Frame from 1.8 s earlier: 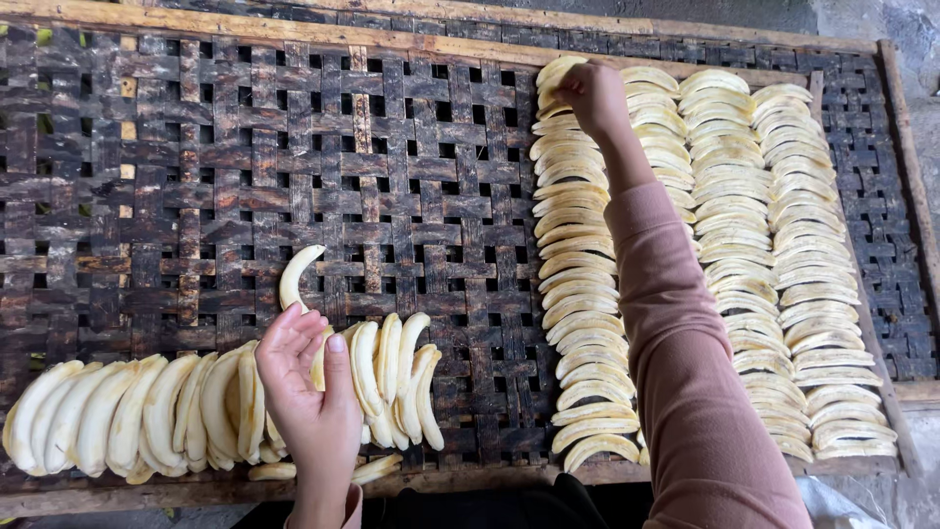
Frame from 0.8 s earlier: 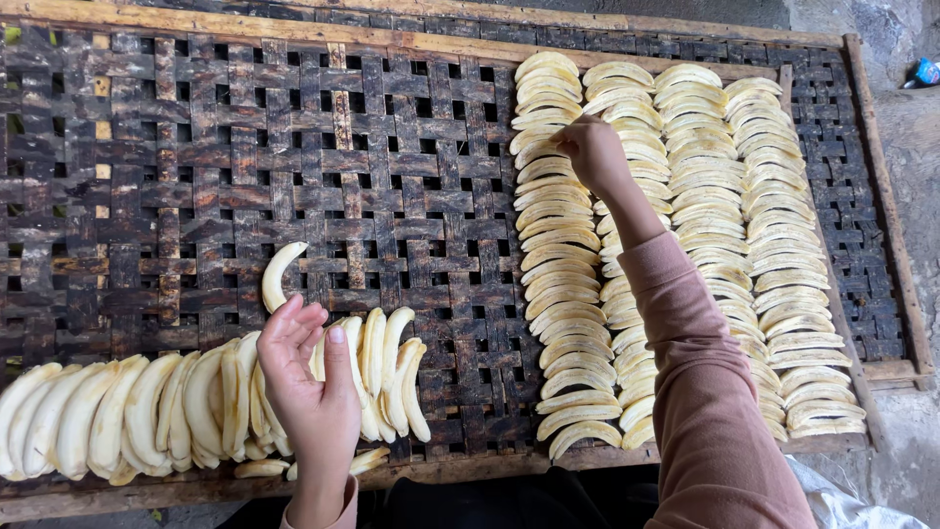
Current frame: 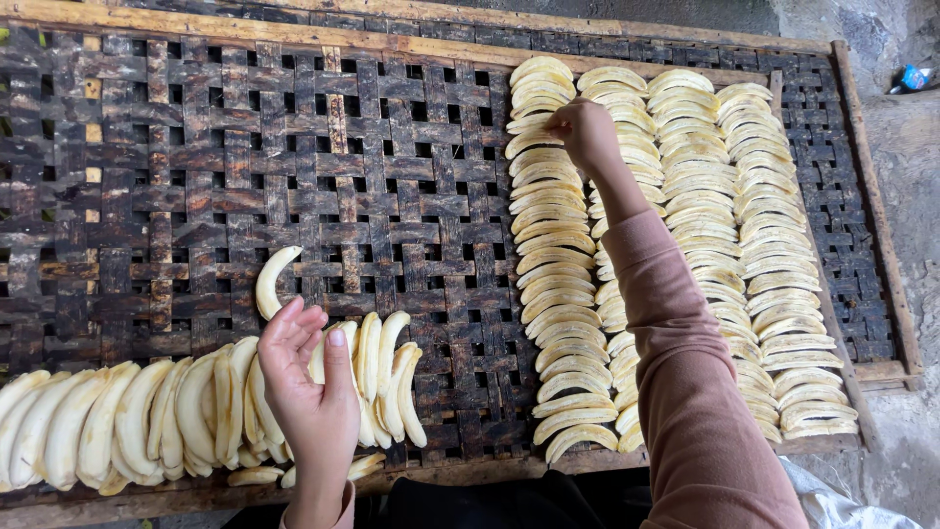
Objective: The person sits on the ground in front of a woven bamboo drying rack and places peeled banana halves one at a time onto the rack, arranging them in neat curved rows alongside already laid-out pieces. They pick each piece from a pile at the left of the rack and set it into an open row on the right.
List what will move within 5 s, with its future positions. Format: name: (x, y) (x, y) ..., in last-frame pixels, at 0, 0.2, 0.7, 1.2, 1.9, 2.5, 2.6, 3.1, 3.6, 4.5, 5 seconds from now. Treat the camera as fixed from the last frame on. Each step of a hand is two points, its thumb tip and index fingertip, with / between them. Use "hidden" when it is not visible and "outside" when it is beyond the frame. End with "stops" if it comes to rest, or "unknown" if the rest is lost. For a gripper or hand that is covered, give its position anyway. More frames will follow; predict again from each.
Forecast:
short banana piece: (366, 466) (366, 466) (366, 466) (366, 466) (366, 466) (366, 466) (366, 466) (366, 466) (366, 466) (366, 466) (385, 434)
left hand: (337, 334)/(300, 303) (339, 332)/(303, 302) (349, 332)/(316, 302) (352, 333)/(319, 303) (446, 349)/(427, 313) (466, 355)/(454, 307) (462, 345)/(448, 297) (491, 329)/(473, 275) (482, 338)/(466, 286) (276, 379)/(267, 347) (302, 428)/(303, 416)
right hand: (550, 130)/(547, 123) (546, 129)/(540, 121) (543, 107)/(551, 96) (550, 110)/(558, 96) (535, 103)/(540, 91) (527, 99)/(527, 89) (528, 88)/(528, 77) (528, 61)/(532, 51) (528, 48)/(528, 37) (400, 355)/(405, 320) (349, 450)/(338, 437)

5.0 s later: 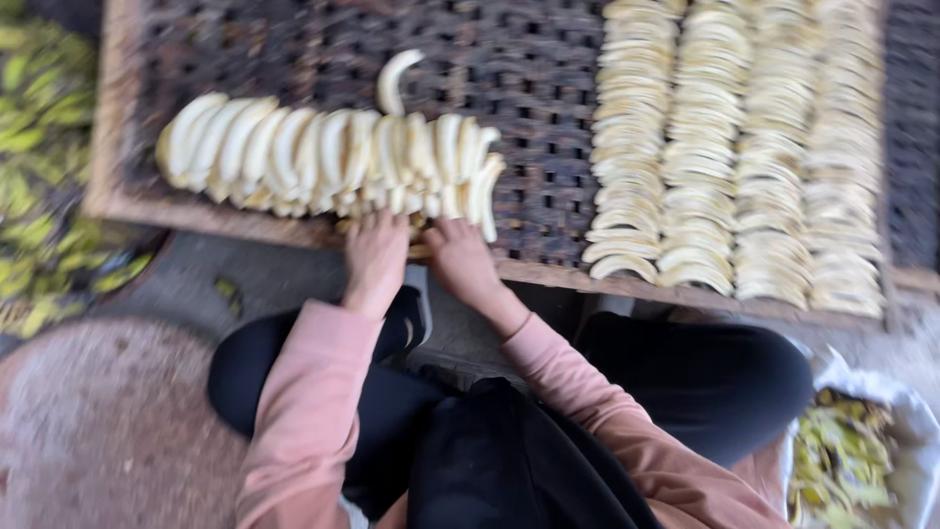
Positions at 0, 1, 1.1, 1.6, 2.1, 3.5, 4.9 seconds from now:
short banana piece: (468, 224) (517, 178) (546, 158) outside (685, 8) stops
small browned banana piece: hidden (518, 175) (555, 163) (604, 47) (620, 55) (694, 17) (680, 36)
small pale banana piece: hidden (490, 168) (507, 145) (585, 94) (581, 100) (589, 127) (580, 114)
left hand: (397, 231)/(399, 223) (516, 165)/(526, 170) (535, 121)/(541, 129) (604, 85)/(596, 66) (607, 99)/(602, 97) (591, 119)/(591, 107) (585, 115)/(593, 108)
right hand: (435, 252)/(428, 237) (527, 183)/(527, 162) (560, 128)/(558, 118) outside outside (666, 29)/(674, 20) (660, 49)/(684, 42)

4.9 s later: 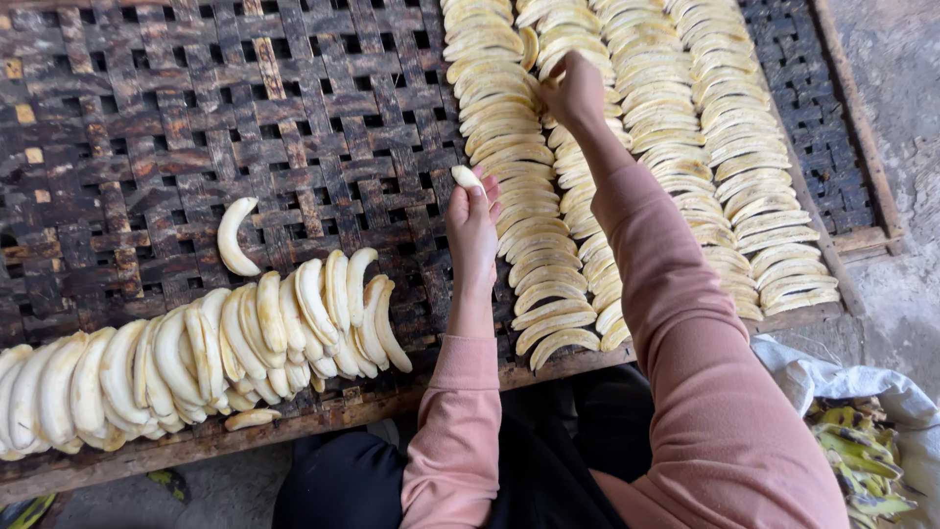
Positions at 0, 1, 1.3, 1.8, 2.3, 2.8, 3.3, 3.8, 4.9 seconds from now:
small browned banana piece: (535, 88) (521, 121) (516, 133) (516, 133) (516, 133) hidden hidden hidden hidden
small pale banana piece: (468, 179) (288, 368) hidden hidden hidden hidden hidden hidden hidden
slim banana slice: hidden hidden hidden (374, 303) (404, 274) (411, 300) (444, 311) (429, 309) (471, 353)
slim banana slice: hidden hidden hidden hidden hidden hidden (445, 418) (415, 405) (437, 371)
small bunch of banana slices: hidden hidden (392, 293) (386, 289) (414, 260) (433, 300) (460, 331) (443, 330) (430, 320)
left hand: (472, 184)/(481, 168) (272, 363)/(277, 358) (315, 338)/(314, 332) (318, 284)/(303, 279) (359, 281)/(345, 266) (399, 283)/(395, 274) (473, 317)/(471, 287) (418, 293)/(430, 285) (452, 289)/(451, 273)
right hand: (531, 80)/(553, 65) (345, 370)/(339, 365) (376, 232)/(400, 213) (362, 298)/(400, 237) (409, 266)/(428, 228) (401, 281)/(415, 240) (456, 284)/(466, 241) (434, 287)/(437, 263) (482, 329)/(480, 314)

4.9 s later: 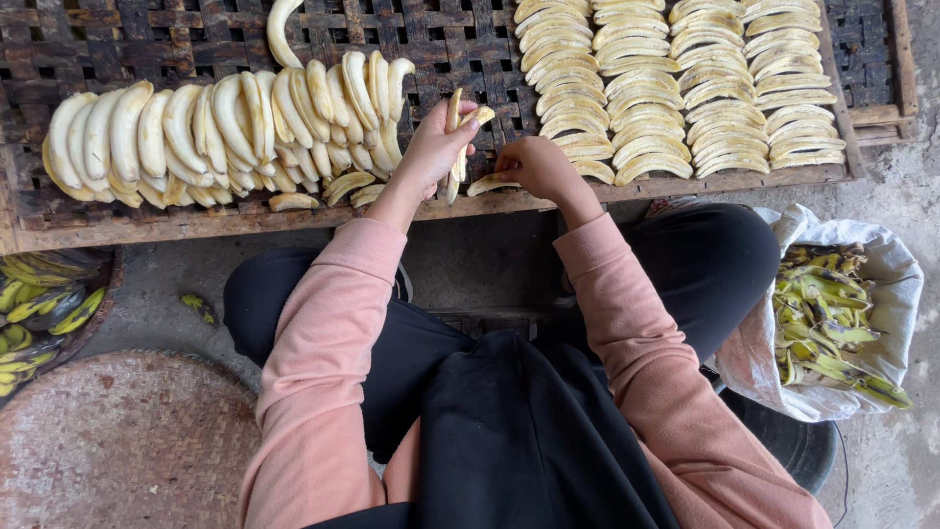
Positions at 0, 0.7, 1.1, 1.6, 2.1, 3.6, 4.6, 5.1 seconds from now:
slim banana slice: (476, 118) (491, 161) stops
small bunch of banana slices: (457, 147) (443, 141) (455, 119) (481, 114) (494, 137) stops
handful of peeled banana halves: (391, 100) (391, 100) (391, 100) (391, 100) (391, 100) (436, 82) (422, 90) (424, 88)
curved banana slice: hidden hidden hidden hidden hidden (455, 48) (473, 128) (489, 125)
left hand: (480, 121)/(479, 111) (440, 95)/(443, 99) (451, 91)/(452, 94) (477, 108)/(479, 93) (491, 96)/(495, 91) (443, 56)/(438, 54) (427, 57)/(426, 59) (432, 67)/(426, 63)
right hand: (501, 180)/(500, 167) (514, 156)/(509, 144) (478, 152)/(473, 126) (499, 144)/(498, 136) (516, 104)/(510, 80) (455, 75)/(452, 13) (462, 150)/(455, 139) (492, 121)/(487, 111)

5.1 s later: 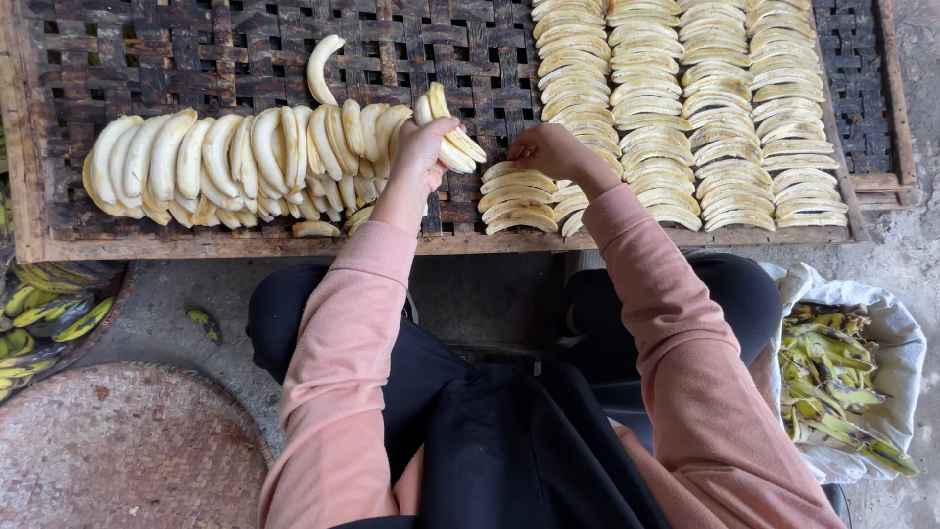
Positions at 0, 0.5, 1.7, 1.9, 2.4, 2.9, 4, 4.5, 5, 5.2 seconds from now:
handful of peeled banana halves: (448, 132) (455, 140) (463, 126) (463, 140) (445, 128) (443, 128) (449, 136) (461, 117) (458, 113) (455, 105)
curved banana slice: (464, 141) (486, 134) (518, 152) (518, 152) (518, 152) (518, 152) (518, 152) (518, 152) hidden hidden
curved banana slice: hidden hidden (463, 101) (485, 125) (507, 118) (506, 124) (517, 140) (517, 140) hidden hidden
curved banana slice: hidden hidden hidden hidden (462, 131) (461, 130) (494, 106) (510, 127) stops
left hand: (458, 113)/(452, 109) (476, 126)/(456, 110) (472, 111)/(462, 98) (484, 118)/(470, 104) (441, 83)/(439, 84) (437, 83)/(433, 83) (440, 92)/(439, 92) (435, 84)/(443, 79) (432, 76)/(433, 76) (432, 76)/(432, 72)
right hand: (509, 165)/(505, 155) (498, 109)/(500, 101) (516, 125)/(516, 119) (486, 119)/(479, 101) (510, 104)/(522, 102) (513, 108)/(503, 90) (512, 90)/(504, 77) (499, 108)/(496, 89) (472, 110)/(462, 85) (489, 71)/(475, 67)

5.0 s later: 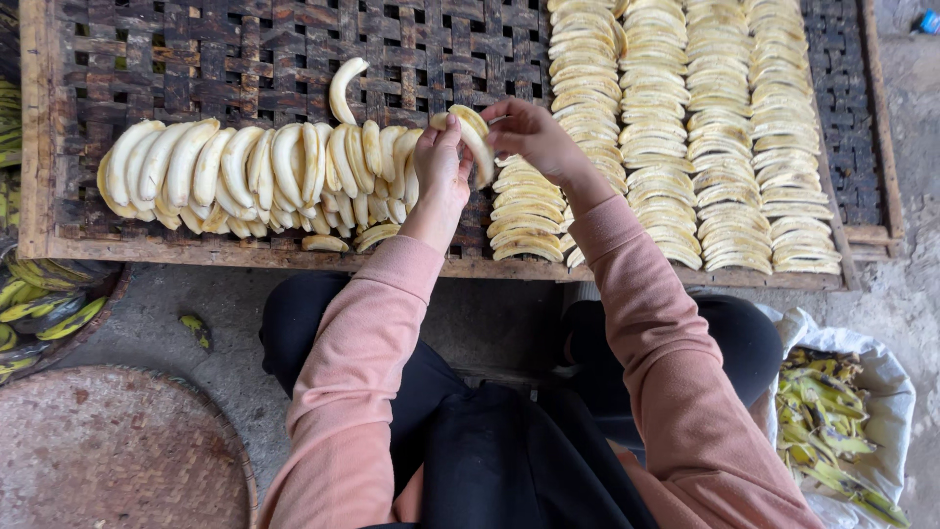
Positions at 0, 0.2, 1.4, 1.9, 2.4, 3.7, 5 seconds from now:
strongly curved peeled banana half: (339, 88) (339, 88) (339, 88) (339, 88) (345, 77) (346, 77) (429, 100)
handful of peeled banana halves: (474, 143) (471, 135) (485, 102) (512, 123) (528, 128) stops
bunch of thick banana halves: hidden hidden hidden (413, 165) (413, 165) (425, 84) (456, 118)
left hand: (450, 106)/(451, 105) (450, 105)/(450, 101) (475, 123)/(466, 83) (412, 76)/(386, 47) (349, 78)/(334, 53) (422, 121)/(380, 58) (467, 108)/(456, 103)
right hand: (487, 140)/(478, 117) (506, 105)/(492, 100) (514, 111)/(511, 102) (518, 108)/(510, 104) (413, 159)/(397, 108) (424, 82)/(410, 73) (557, 119)/(555, 115)

